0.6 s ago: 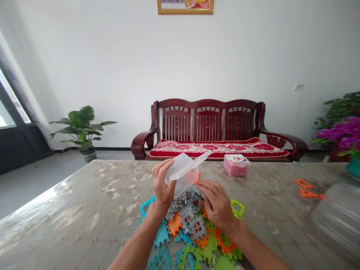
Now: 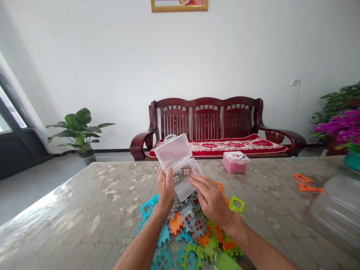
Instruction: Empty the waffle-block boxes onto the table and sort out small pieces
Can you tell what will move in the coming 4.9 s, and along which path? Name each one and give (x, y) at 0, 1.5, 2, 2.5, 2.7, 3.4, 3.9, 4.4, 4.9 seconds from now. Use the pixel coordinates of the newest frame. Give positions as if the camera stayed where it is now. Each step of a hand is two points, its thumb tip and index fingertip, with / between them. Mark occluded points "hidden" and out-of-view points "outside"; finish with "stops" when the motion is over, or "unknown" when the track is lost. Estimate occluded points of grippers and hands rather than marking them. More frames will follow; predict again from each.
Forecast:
large clear hinged box: hidden (196, 173) (210, 162) (283, 179) (285, 177) (287, 180) stops
small clear box with labeled lid: (236, 162) (236, 162) (236, 162) (236, 162) (236, 162) (233, 161) (225, 164) (189, 175) (189, 177)
bunch of red waffle blocks: (235, 166) (235, 166) (235, 166) (235, 166) (235, 166) (232, 165) (225, 169) (189, 179) (190, 180)
right hand: (201, 190)/(187, 181) (201, 189)/(191, 183) (216, 186)/(215, 189) (270, 183)/(269, 185) (271, 181)/(270, 180) (225, 160)/(236, 148) (224, 162)/(228, 153) (192, 169)/(192, 160) (196, 172)/(189, 165)

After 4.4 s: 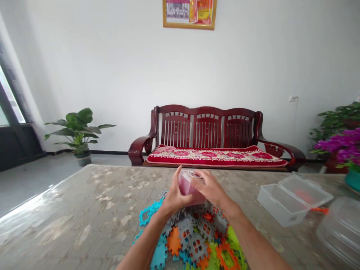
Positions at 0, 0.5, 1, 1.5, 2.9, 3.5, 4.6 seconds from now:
small clear box with labeled lid: (192, 187) (192, 188) (193, 190) (195, 182) (191, 178) (190, 171) (240, 168)
bunch of red waffle blocks: (192, 191) (192, 192) (193, 189) (192, 185) (196, 207) (195, 211) (195, 211)
left hand: (197, 196)/(181, 167) (189, 187)/(179, 170) (191, 197)/(179, 169) (191, 191)/(185, 169) (184, 199)/(173, 161) (181, 174)/(169, 159) (174, 174)/(173, 174)
right hand: (194, 180)/(194, 171) (199, 183)/(192, 176) (203, 178)/(199, 174) (205, 161)/(202, 159) (220, 183)/(218, 180) (211, 155)/(211, 153) (245, 178)/(238, 179)

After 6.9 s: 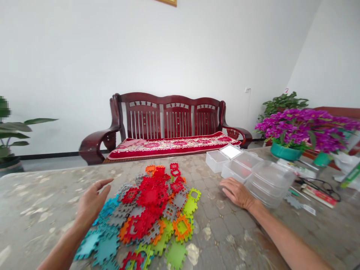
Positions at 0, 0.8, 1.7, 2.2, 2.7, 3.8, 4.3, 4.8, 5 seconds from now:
bunch of red waffle blocks: (151, 197) (151, 197) (156, 192) (156, 188) (156, 188) (153, 194) (156, 194) stops
pile of multicolored waffle blocks: (145, 214) (145, 214) (145, 223) (144, 213) (147, 203) (141, 209) (145, 211) (155, 206) (153, 209)
left hand: (108, 186)/(110, 181) (118, 195)/(123, 193) (150, 198)/(155, 184) (112, 194)/(117, 187) (116, 194)/(120, 190) (119, 193)/(122, 189) (145, 181)/(146, 162) (156, 175)/(157, 169) (155, 172)/(159, 167)
right hand: (225, 189)/(219, 187) (188, 185)/(185, 181) (184, 189)/(182, 182) (186, 185)/(183, 181) (159, 167)/(165, 161) (171, 189)/(163, 187) (189, 174)/(188, 172) (184, 180)/(182, 177) (184, 180)/(182, 178)

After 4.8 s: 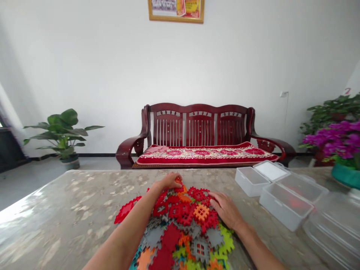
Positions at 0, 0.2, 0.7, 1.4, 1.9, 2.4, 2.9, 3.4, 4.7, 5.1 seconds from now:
pile of multicolored waffle blocks: (179, 227) (177, 231) (174, 242) (177, 245) (177, 248) (174, 245) (171, 236) (174, 248) (173, 241) (175, 240)
small orange waffle piece: (201, 212) (201, 212) (201, 212) (208, 205) (220, 203) hidden hidden hidden hidden hidden
left hand: (180, 188)/(180, 181) (178, 185)/(182, 179) (196, 231)/(199, 204) (198, 231)/(208, 211) (201, 201)/(201, 191) outside/(223, 264) outside/(217, 251) (197, 207)/(201, 204) (190, 214)/(199, 203) outside/(172, 221)
right hand: (211, 200)/(208, 195) (211, 200)/(208, 197) (216, 197)/(213, 202) (205, 205)/(206, 200) (221, 194)/(218, 189) (227, 232)/(227, 228) (224, 237)/(218, 220) (226, 212)/(219, 200) (228, 206)/(218, 192) (219, 199)/(213, 187)

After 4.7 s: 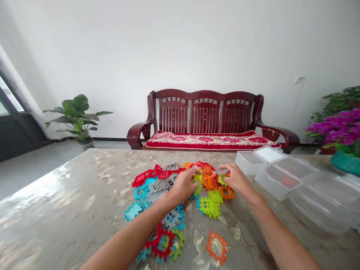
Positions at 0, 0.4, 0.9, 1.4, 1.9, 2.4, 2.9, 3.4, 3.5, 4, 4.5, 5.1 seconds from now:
pile of multicolored waffle blocks: (179, 202) (180, 201) (182, 195) (185, 192) (182, 190) (185, 192) (185, 192) (182, 194) (181, 194) (184, 195) stops
left hand: (193, 183)/(201, 175) (176, 225)/(179, 186) (164, 228)/(172, 198) (170, 203)/(177, 191) (180, 174)/(183, 172) (182, 160)/(181, 150) (177, 163)/(180, 159) (176, 168)/(183, 161) (176, 172)/(183, 161) (148, 186)/(159, 164) (151, 179)/(162, 170) (164, 217)/(175, 179)
right hand: (225, 179)/(218, 169) (218, 174)/(214, 164) (172, 176)/(176, 165) (176, 177)/(174, 176) (186, 166)/(184, 164) (209, 164)/(208, 163) (210, 165)/(207, 168) stops

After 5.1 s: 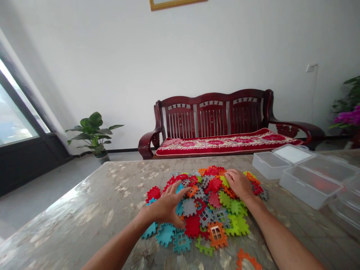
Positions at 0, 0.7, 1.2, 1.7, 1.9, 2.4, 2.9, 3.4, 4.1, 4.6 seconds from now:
pile of multicolored waffle blocks: (202, 205) (202, 206) (202, 207) (199, 201) (198, 202) (196, 202) (197, 202) (195, 202) stops
left hand: (183, 232)/(191, 189) (177, 189)/(182, 184) (202, 209)/(201, 187) (216, 239)/(219, 215) (197, 222)/(206, 209) (191, 235)/(197, 207) (173, 204)/(181, 195) (173, 182)/(168, 171) (163, 196)/(169, 185) (176, 230)/(176, 204)
right hand: (226, 173)/(224, 176) (213, 181)/(215, 172) (210, 179)/(205, 173) (239, 176)/(241, 174) (232, 176)/(232, 174) (229, 177)/(227, 175) (230, 178)/(229, 176) (225, 176)/(226, 172) (226, 179)/(225, 175) (227, 179)/(225, 175)

